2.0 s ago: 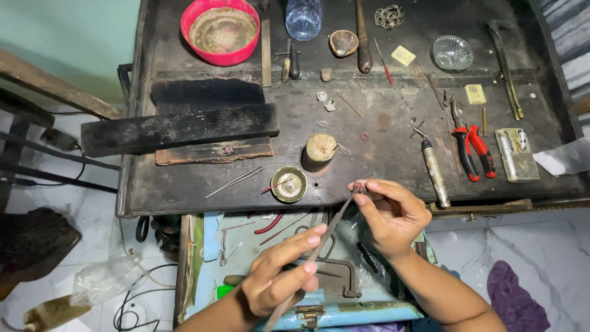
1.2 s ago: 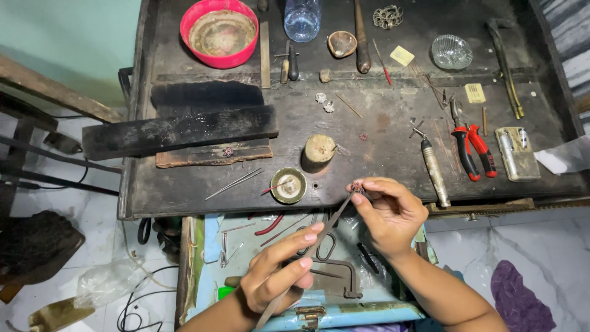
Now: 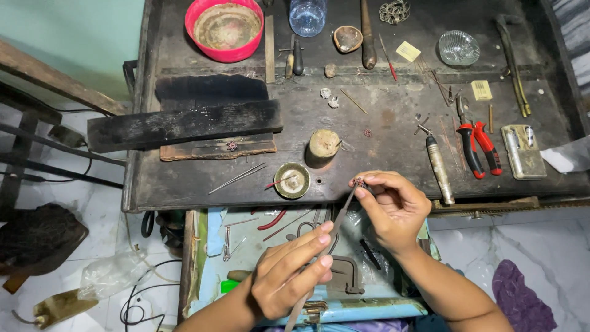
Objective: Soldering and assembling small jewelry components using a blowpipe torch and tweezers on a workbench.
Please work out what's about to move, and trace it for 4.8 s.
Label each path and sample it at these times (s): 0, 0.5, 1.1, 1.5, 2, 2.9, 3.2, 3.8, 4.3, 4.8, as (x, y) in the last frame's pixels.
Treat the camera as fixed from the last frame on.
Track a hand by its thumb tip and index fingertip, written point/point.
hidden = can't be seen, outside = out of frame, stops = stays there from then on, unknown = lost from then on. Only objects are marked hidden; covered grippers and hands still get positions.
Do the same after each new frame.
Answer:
long flat metal tweezers: (319, 261) (316, 260) (316, 259) (308, 254) (305, 256) (313, 256) stops
small ornate copper jewelry piece: (359, 184) (355, 182) (354, 182) (354, 179) (351, 181) (353, 183) (356, 181) (355, 182) (351, 182) (347, 183)
left hand: (328, 269)/(326, 258) (325, 261)/(323, 252) (323, 262)/(323, 252) (312, 259)/(311, 250) (312, 262)/(309, 253) (316, 262)/(316, 253) (322, 264)/(319, 253) (326, 262)/(322, 254) (330, 268)/(320, 257) (327, 269)/(317, 254)
right hand: (358, 190)/(368, 185) (355, 189)/(363, 184) (354, 188)/(362, 183) (352, 188)/(360, 177) (351, 189)/(358, 177) (351, 189)/(358, 182) (354, 188)/(361, 181) (355, 188)/(363, 181) (350, 189)/(356, 180) (347, 190)/(353, 184)

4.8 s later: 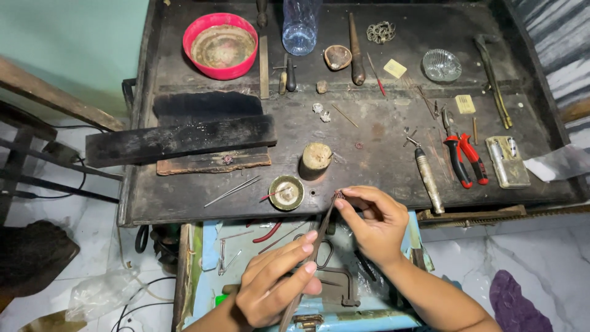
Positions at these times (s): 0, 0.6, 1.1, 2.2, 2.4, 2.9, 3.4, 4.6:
long flat metal tweezers: (307, 264) (306, 265) (306, 265) (294, 263) (295, 263) (296, 264) (295, 263) (304, 265)
left hand: (319, 279)/(309, 264) (320, 278)/(308, 265) (317, 280)/(306, 266) (297, 273)/(295, 259) (300, 270)/(297, 259) (301, 270)/(296, 260) (301, 271)/(297, 260) (304, 272)/(307, 263)

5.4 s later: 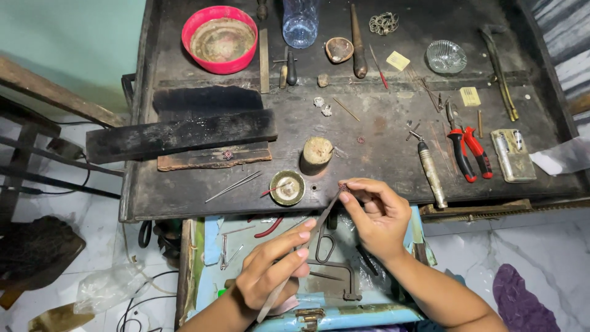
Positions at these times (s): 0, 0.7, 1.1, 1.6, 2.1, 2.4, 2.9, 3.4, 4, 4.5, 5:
long flat metal tweezers: (300, 256) (304, 258) (307, 262) (301, 261) (303, 265) (300, 264) (295, 266) (303, 264) (309, 265) (304, 266) (300, 265)
small ornate copper jewelry piece: (343, 187) (345, 188) (344, 189) (341, 190) (332, 193) (338, 188) (338, 196) stops
left hand: (303, 261)/(302, 254) (301, 272)/(308, 255) (319, 268)/(310, 258) (309, 276)/(304, 257) (313, 281)/(304, 259) (305, 283)/(297, 267) (301, 284)/(298, 264) (312, 276)/(303, 264) (318, 278)/(309, 266) (315, 273)/(305, 263) (312, 268)/(303, 258)

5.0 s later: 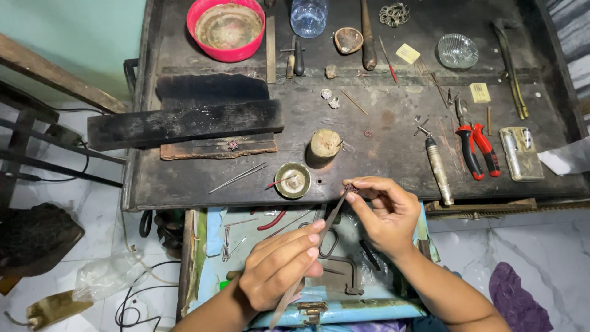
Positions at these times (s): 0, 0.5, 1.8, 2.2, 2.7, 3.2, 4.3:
long flat metal tweezers: (310, 259) (303, 256) (322, 243) (315, 248) (315, 248) (332, 272) hidden
left hand: (321, 262)/(313, 252) (315, 259)/(306, 249) (334, 240)/(338, 218) (333, 235)/(333, 211) (334, 237)/(332, 215) (351, 269)/(351, 264) (344, 285)/(332, 273)
right hand: (349, 195)/(356, 188) (345, 196)/(353, 190) (354, 194)/(358, 185) (353, 197)/(361, 190) (352, 196)/(365, 181) (357, 189)/(370, 171) (362, 191)/(364, 181)

